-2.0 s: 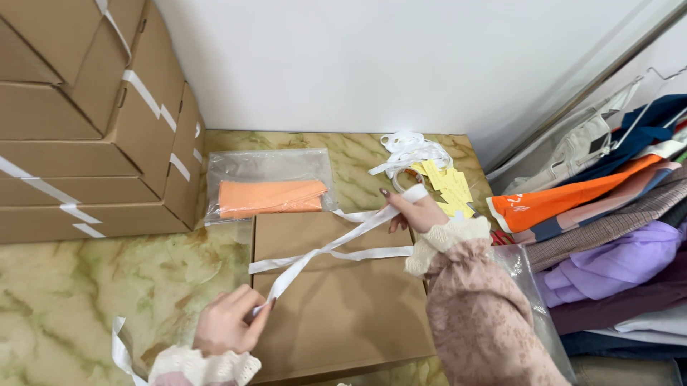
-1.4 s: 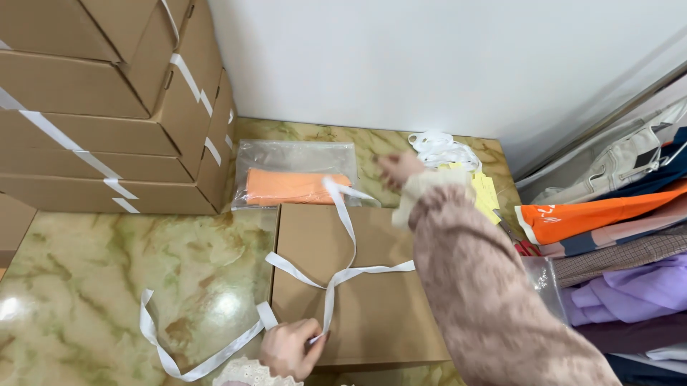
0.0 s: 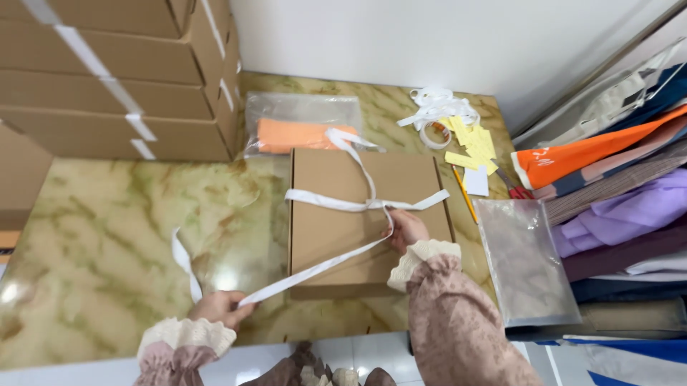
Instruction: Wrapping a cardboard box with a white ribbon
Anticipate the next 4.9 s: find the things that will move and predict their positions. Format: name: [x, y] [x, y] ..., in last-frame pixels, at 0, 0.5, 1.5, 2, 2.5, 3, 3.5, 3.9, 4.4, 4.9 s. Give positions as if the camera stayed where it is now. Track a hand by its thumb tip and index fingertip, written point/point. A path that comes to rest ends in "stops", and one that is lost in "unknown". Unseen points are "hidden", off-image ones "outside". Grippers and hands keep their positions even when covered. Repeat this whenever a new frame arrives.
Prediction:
long white ribbon: [376, 205] [376, 214] [369, 220] [380, 207] [376, 199] [375, 198] [374, 202] [372, 200] [372, 201] [370, 208]
left hand: [255, 304]/[250, 312] [236, 385]/outside [330, 225]/[327, 234] [381, 187]/[371, 201] [371, 164]/[365, 171] [372, 155]/[365, 163] [365, 146]/[360, 147] [367, 146]/[354, 130] [366, 145]/[366, 125] [368, 148]/[357, 152]
right hand: [388, 212]/[389, 217] [384, 221]/[385, 228] [372, 255]/[373, 259] [381, 243]/[383, 254] [381, 254]/[383, 262] [381, 256]/[386, 266] [385, 255]/[387, 268] [388, 268]/[388, 280] [389, 282]/[390, 293] [389, 289]/[391, 298]

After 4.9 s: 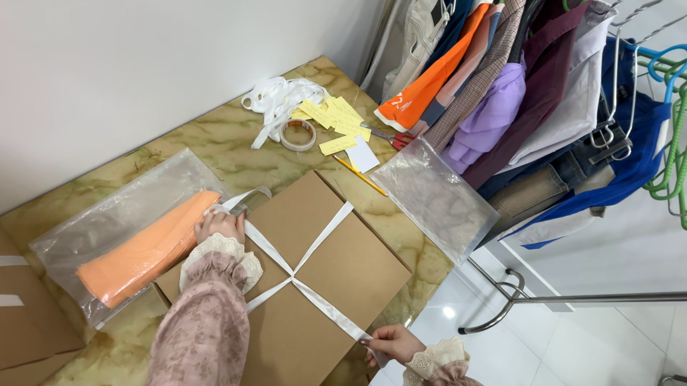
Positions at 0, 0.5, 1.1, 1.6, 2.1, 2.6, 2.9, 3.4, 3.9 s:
flat brown cardboard box: [289, 284] [315, 308] [340, 319] [354, 319] [345, 298] [329, 274] [310, 275] [263, 252] [269, 248]
long white ribbon: [292, 278] [320, 303] [343, 313] [341, 305] [318, 278] [300, 251] [314, 217] [279, 196] [285, 205]
left hand: [242, 214]/[234, 223] [276, 243]/[259, 250] [299, 255]/[280, 271] [295, 252]/[279, 277] [280, 247]/[268, 265] [268, 250]/[258, 227] [206, 254]/[202, 242] outside/[151, 337] [244, 358]/[177, 340]
right hand: [365, 343]/[372, 352] [397, 362]/[401, 366] [421, 376]/[426, 379] [433, 372]/[435, 372] [436, 333]/[438, 344] [404, 280]/[408, 296] [382, 255]/[387, 270] [336, 246]/[339, 261] [331, 253]/[335, 268]

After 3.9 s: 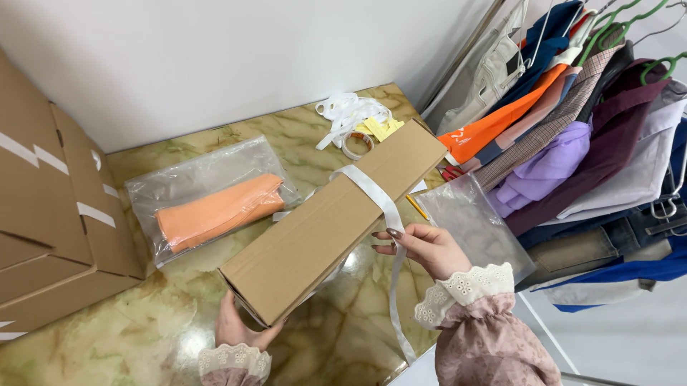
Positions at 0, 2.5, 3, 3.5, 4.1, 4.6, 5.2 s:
flat brown cardboard box: [333, 225] [317, 218] [314, 214] [310, 211] [317, 205] stops
long white ribbon: [368, 186] [357, 200] [355, 200] [354, 197] stops
right hand: [398, 235]/[399, 249] [437, 165]/[414, 165] [438, 154]/[413, 157] [434, 148]/[409, 151] [429, 148]/[409, 146] [425, 144]/[404, 148] [425, 138]/[402, 143]

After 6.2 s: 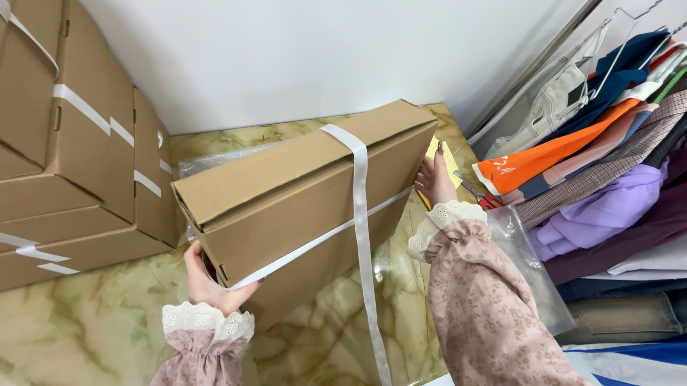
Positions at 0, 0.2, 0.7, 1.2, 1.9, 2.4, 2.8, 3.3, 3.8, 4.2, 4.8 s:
flat brown cardboard box: [309, 209] [307, 202] [293, 158] [269, 115] [246, 137] [298, 221] [312, 243] [330, 270] [331, 278] stops
long white ribbon: [360, 218] [362, 209] [369, 169] [357, 124] [318, 138] [341, 213] [342, 229] [348, 252] [341, 257] stops
left hand: [255, 280]/[202, 241] [251, 269]/[196, 234] [220, 238]/[170, 192] [96, 254]/[86, 214] [77, 282]/[66, 249] [214, 286]/[198, 258] [240, 279]/[222, 277] [263, 285]/[257, 277] [267, 293]/[256, 300] [307, 292]/[299, 293] [350, 286]/[354, 291]
right hand: [444, 148]/[415, 153] [459, 134]/[427, 136] [564, 99]/[509, 74] [507, 151]/[478, 138] [416, 238]/[402, 245] [456, 332]/[448, 336] [448, 336]/[441, 345] [444, 329]/[442, 344] [441, 325]/[439, 342] stops

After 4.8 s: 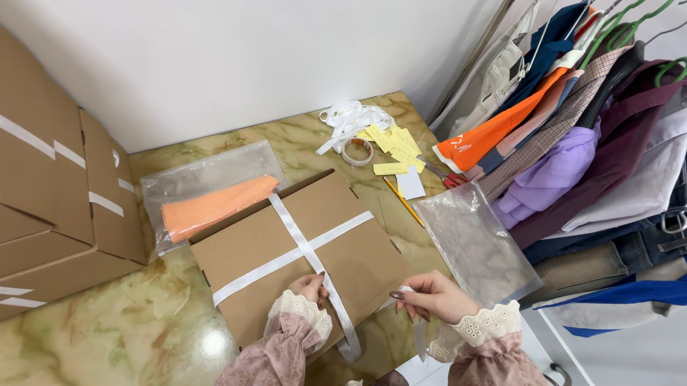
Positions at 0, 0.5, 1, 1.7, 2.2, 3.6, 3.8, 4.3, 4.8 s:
long white ribbon: [306, 249] [306, 248] [304, 252] [301, 254] [298, 255] [294, 220] [284, 205] [290, 198] [285, 220]
left hand: [320, 276]/[325, 281] [339, 290]/[339, 297] [341, 300]/[339, 308] [332, 297]/[343, 303] [327, 284]/[337, 289] [284, 258]/[262, 254] [283, 270]/[268, 259] stops
right hand: [397, 295]/[398, 311] [388, 287]/[392, 305] [364, 271]/[363, 283] [324, 203]/[324, 200] [342, 321]/[338, 315] [294, 199]/[293, 206] [286, 181]/[282, 186] [285, 209]/[281, 217] [282, 238]/[284, 236]

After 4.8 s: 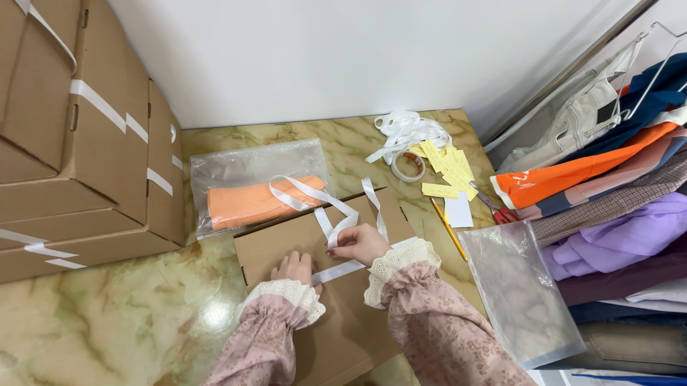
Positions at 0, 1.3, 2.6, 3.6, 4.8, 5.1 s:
long white ribbon: [335, 236] [323, 255] [316, 279] [323, 278] [344, 289] [344, 292]
left hand: [318, 288]/[307, 269] [317, 283]/[312, 278] [287, 287]/[292, 282] [339, 302]/[342, 316] outside [351, 336]/[360, 337]
right hand: [329, 254]/[332, 253] [324, 263]/[323, 260] [325, 283]/[314, 277] [328, 272]/[319, 263] [377, 348]/[382, 355] [402, 373]/[405, 380]

